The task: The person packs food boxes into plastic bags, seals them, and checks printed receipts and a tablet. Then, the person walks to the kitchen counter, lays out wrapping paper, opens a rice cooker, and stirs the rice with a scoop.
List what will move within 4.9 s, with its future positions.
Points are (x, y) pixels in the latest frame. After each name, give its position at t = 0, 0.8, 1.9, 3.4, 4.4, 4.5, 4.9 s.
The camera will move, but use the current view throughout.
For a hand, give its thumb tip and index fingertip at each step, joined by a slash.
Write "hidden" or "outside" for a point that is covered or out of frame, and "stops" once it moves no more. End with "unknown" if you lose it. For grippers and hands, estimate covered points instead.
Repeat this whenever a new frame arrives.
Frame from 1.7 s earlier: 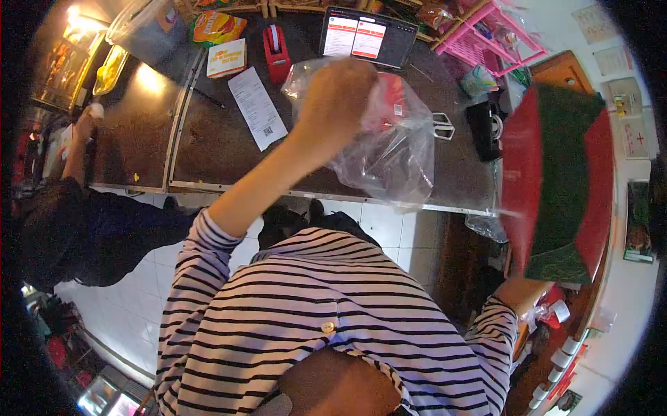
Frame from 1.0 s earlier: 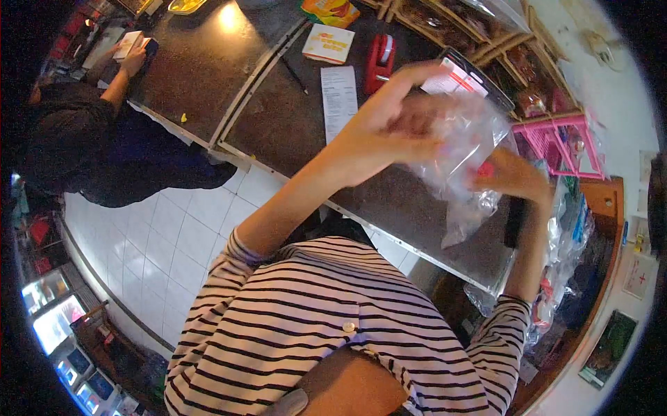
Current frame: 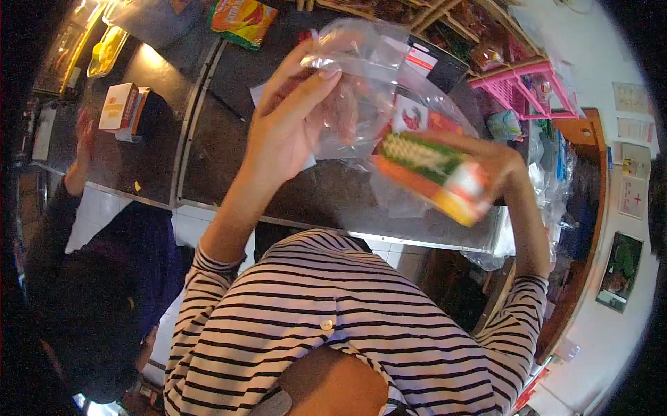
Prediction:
large clear plastic bag: (386, 114) (398, 128) (311, 143) (341, 146) stops
red food box with green side: (422, 116) (480, 172) (344, 132) (378, 144) stops
red food box: hidden hidden (354, 181) (381, 174) stops
small white box with yellow lettering: (432, 175) (464, 163) (333, 114) (411, 130) stops
thin clear plastic glove: hidden hidden (528, 175) (562, 184) (519, 198) (518, 197) (510, 195)
left hand: (322, 71)/(343, 43) (460, 38)/outside (237, 159)/(168, 56) (560, 197)/(557, 193) (517, 196)/(520, 176) (517, 196)/(516, 173) (507, 197)/(508, 188)
right hand: (457, 188)/(444, 104) (550, 204)/(549, 184) (527, 189)/(531, 188) (556, 193)/(554, 191) (533, 178)/(533, 179) (538, 178)/(539, 180) (552, 180)/(552, 181)

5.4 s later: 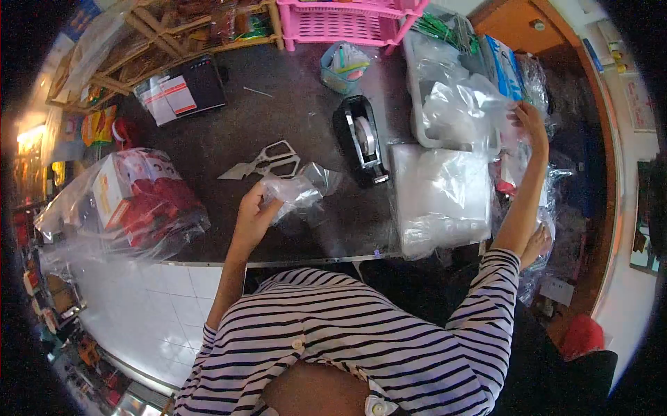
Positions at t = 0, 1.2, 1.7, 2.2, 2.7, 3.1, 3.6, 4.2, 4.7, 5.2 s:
large clear plastic bag: (123, 206) (123, 206) (123, 206) (123, 206) (137, 192) (143, 271) (137, 239) (125, 220) (139, 198) (152, 200)
red food box with green side: (149, 189) (149, 189) (149, 189) (149, 189) (149, 210) (125, 224) (98, 241) (95, 255) (124, 243) (143, 240)
red food box: (177, 210) (177, 210) (177, 210) (177, 210) (195, 214) hidden hidden hidden hidden hidden
small white box with yellow lettering: (108, 193) (108, 193) (108, 193) (108, 193) (107, 196) (103, 217) (100, 244) (90, 246) (110, 243) (126, 225)
thin clear plastic glove: (300, 190) (221, 213) (211, 215) (199, 263) (33, 140) hidden hidden hidden hidden hidden
thin clear plastic glove: (474, 109) (517, 90) (535, 103) (191, 227) (33, 140) hidden hidden hidden hidden hidden
left hand: (283, 199)/(283, 187) (195, 220)/(197, 208) (197, 221)/(198, 209) (185, 257)/(171, 229) (50, 208)/(49, 200) (54, 288)/(54, 274) (81, 329)/(83, 322) (36, 247)/(37, 239) (103, 241)/(95, 213) (72, 226)/(65, 199)
right hand: (517, 103)/(510, 105) (544, 75)/(538, 71) (559, 103)/(557, 103) (198, 237)/(186, 207) (48, 162)/(48, 143) (108, 258)/(106, 240) (110, 284)/(112, 267) (57, 291)/(70, 277) (35, 255)/(31, 232) (90, 219)/(96, 204)

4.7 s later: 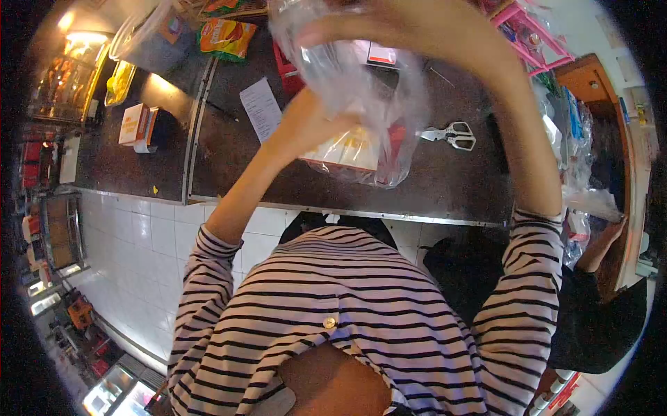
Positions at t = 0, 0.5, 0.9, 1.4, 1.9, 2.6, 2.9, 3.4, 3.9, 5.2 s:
large clear plastic bag: (360, 114) (349, 126) (375, 128) (390, 160) (369, 119) (398, 148) (397, 158) (381, 130) (380, 126) (384, 115)
red food box with green side: (388, 151) (366, 162) (366, 172) (367, 185) (391, 172) (371, 88) (370, 90) (376, 173) (373, 171) (389, 167)
small white box with yellow lettering: (346, 146) (346, 136) (364, 119) (384, 100) (388, 146) (380, 115) (381, 129) (381, 150) (368, 126) (378, 127)
thin twist tie: (441, 75) (441, 75) (441, 75) (441, 75) (442, 72) (406, 54) (393, 117) (391, 126) (381, 122) (397, 127)
left hand: (364, 135)/(358, 93) (330, 81)/(325, 39) (401, 146)/(398, 101) (396, 126)/(397, 101) (387, 135)/(385, 125) (387, 139)/(397, 121) (379, 128)/(392, 118) (369, 128)/(367, 113) (373, 145)/(371, 136) (394, 137)/(389, 130)
right hand: (327, 22)/outside (349, 95)/(342, 85) (359, 170)/(379, 123) (398, 143)/(391, 125) (440, 73)/(440, 66) (439, 48)/(436, 42) (394, 118)/(389, 112) (402, 128)/(401, 116) (401, 134)/(388, 118) (406, 130)/(398, 121)

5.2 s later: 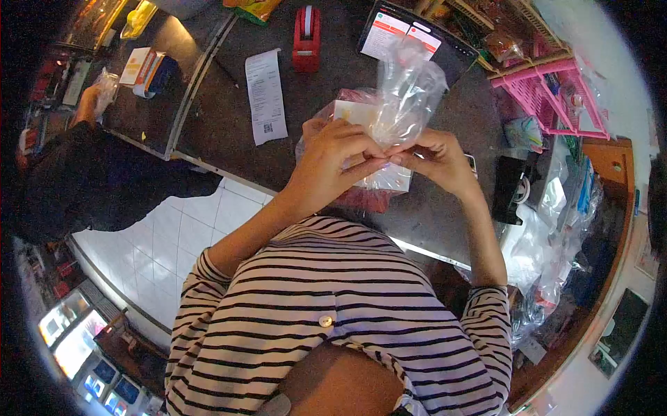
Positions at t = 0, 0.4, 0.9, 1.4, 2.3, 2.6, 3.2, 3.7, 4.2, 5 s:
red food box with green side: (365, 196) (370, 199) (364, 94) stops
small white box with yellow lettering: (370, 146) (358, 134) (371, 145) stops
long printed receipt with QR code: (266, 97) (266, 97) (266, 97) (265, 95) (257, 91) (261, 86) (261, 78) (273, 118) (268, 113) (247, 123)
left hand: (379, 167)/(376, 159) (375, 164)/(376, 152) (236, 71)/(233, 77) (271, 69)/(249, 72) (261, 69)/(251, 64) (260, 73)/(251, 70) (306, 60)/(307, 55) (319, 91)/(323, 83) (266, 96)/(267, 97) (233, 107)/(226, 94)
right hand: (397, 162)/(392, 149) (393, 182)/(393, 174) (400, 75)/(383, 54) (393, 79)/(387, 50) (389, 83)/(383, 54) (390, 83)/(383, 54) (394, 81)/(382, 53) (390, 80)/(382, 52) (395, 68)/(392, 42) (456, 119)/(489, 108)

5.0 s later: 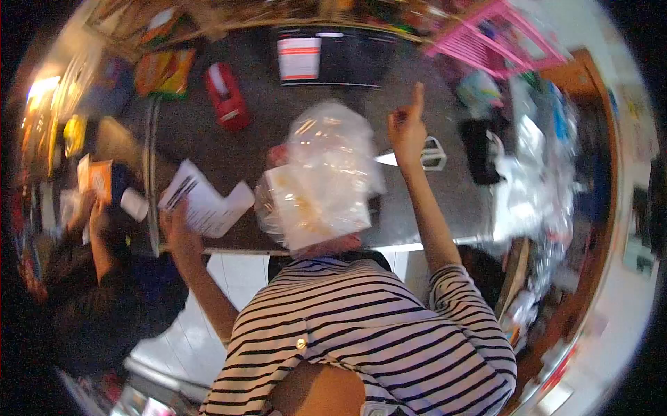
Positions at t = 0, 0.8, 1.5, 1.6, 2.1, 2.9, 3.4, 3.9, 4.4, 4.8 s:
large clear plastic bag: (321, 179) (321, 179) (321, 179) (321, 179) (321, 179) (321, 179) (321, 179) (303, 187) (374, 238) (481, 311)
red food box with green side: (323, 245) (323, 245) (323, 245) (323, 245) (323, 245) (323, 245) (323, 245) (324, 190) (363, 240) (492, 310)
red food box: hidden (328, 215) (328, 215) (328, 215) (328, 215) (328, 215) (328, 215) (330, 229) (333, 243) (475, 299)
small white box with yellow lettering: (316, 203) (316, 203) (316, 203) (316, 203) (316, 203) (316, 203) (316, 203) (317, 191) (493, 311) (532, 339)
long printed receipt with QR code: (205, 203) (434, 215) (454, 230) (452, 228) (315, 244) (278, 225) (278, 225) (291, 218) (345, 248) (499, 320)
strip of clear tape: hidden (475, 172) (487, 199) (480, 194) (448, 230) hidden hidden hidden hidden hidden
strip of clear tape: hidden hidden hidden hidden hidden (483, 175) (454, 223) (299, 252) hidden hidden
left hand: (184, 202)/(174, 191) (458, 211)/(454, 212) (475, 240)/(471, 237) (471, 238)/(466, 236) (297, 308)/(286, 303) (481, 198)/(475, 211) (464, 199)/(457, 199) (269, 227)/(252, 215) (431, 230)/(430, 180) (532, 328)/(543, 323)
right hand: (395, 115)/(424, 90) (471, 171)/(473, 173) (491, 206)/(485, 202) (483, 195)/(473, 194) (472, 222)/(462, 208) (495, 168)/(479, 175) (453, 247)/(448, 257) (320, 266)/(319, 272) (444, 262)/(444, 253) (508, 317)/(515, 305)

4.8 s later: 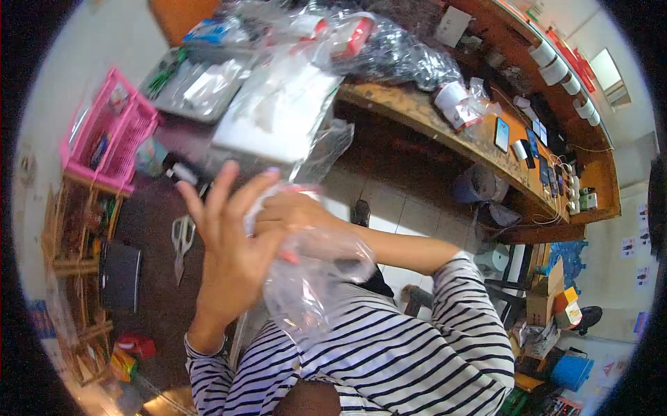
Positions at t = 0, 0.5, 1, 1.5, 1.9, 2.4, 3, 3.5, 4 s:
large clear plastic bag: (302, 260) (511, 82) (514, 68) (468, 40) (475, 42) stops
red food box with green side: (316, 240) (488, 96) (484, 67) (462, 44) (470, 47) stops
red food box: (315, 242) (469, 81) hidden hidden hidden hidden hidden hidden hidden
small white box with yellow lettering: (424, 151) (527, 73) (523, 53) (521, 49) (519, 46) (516, 42) (516, 42) hidden hidden
long printed receipt with QR code: (331, 234) (503, 80) (501, 67) hidden hidden hidden hidden hidden hidden
bunch of printed receipts: (563, 78) (563, 78) (563, 78) (563, 78) (563, 78) (561, 76) (486, 75) (540, 150) (573, 240)
crumpled white paper slip: hidden hidden hidden (522, 116) (522, 116) (522, 116) (515, 107) (512, 157) hidden
left hand: (280, 228)/(272, 197) (449, 71)/(446, 69) (479, 41)/(492, 59) (475, 33)/(470, 33) (520, 45)/(512, 50) (563, 83)/(557, 81) (492, 77)/(486, 72) (541, 150)/(539, 149) (576, 237)/(573, 224)
right hand: (274, 254)/(256, 237) (548, 63)/(540, 69) (531, 49)/(524, 54) (478, 33)/(482, 27) (577, 95)/(572, 90) (563, 85)/(565, 87) (532, 103)/(542, 102) (547, 156)/(548, 153) (576, 252)/(567, 243)

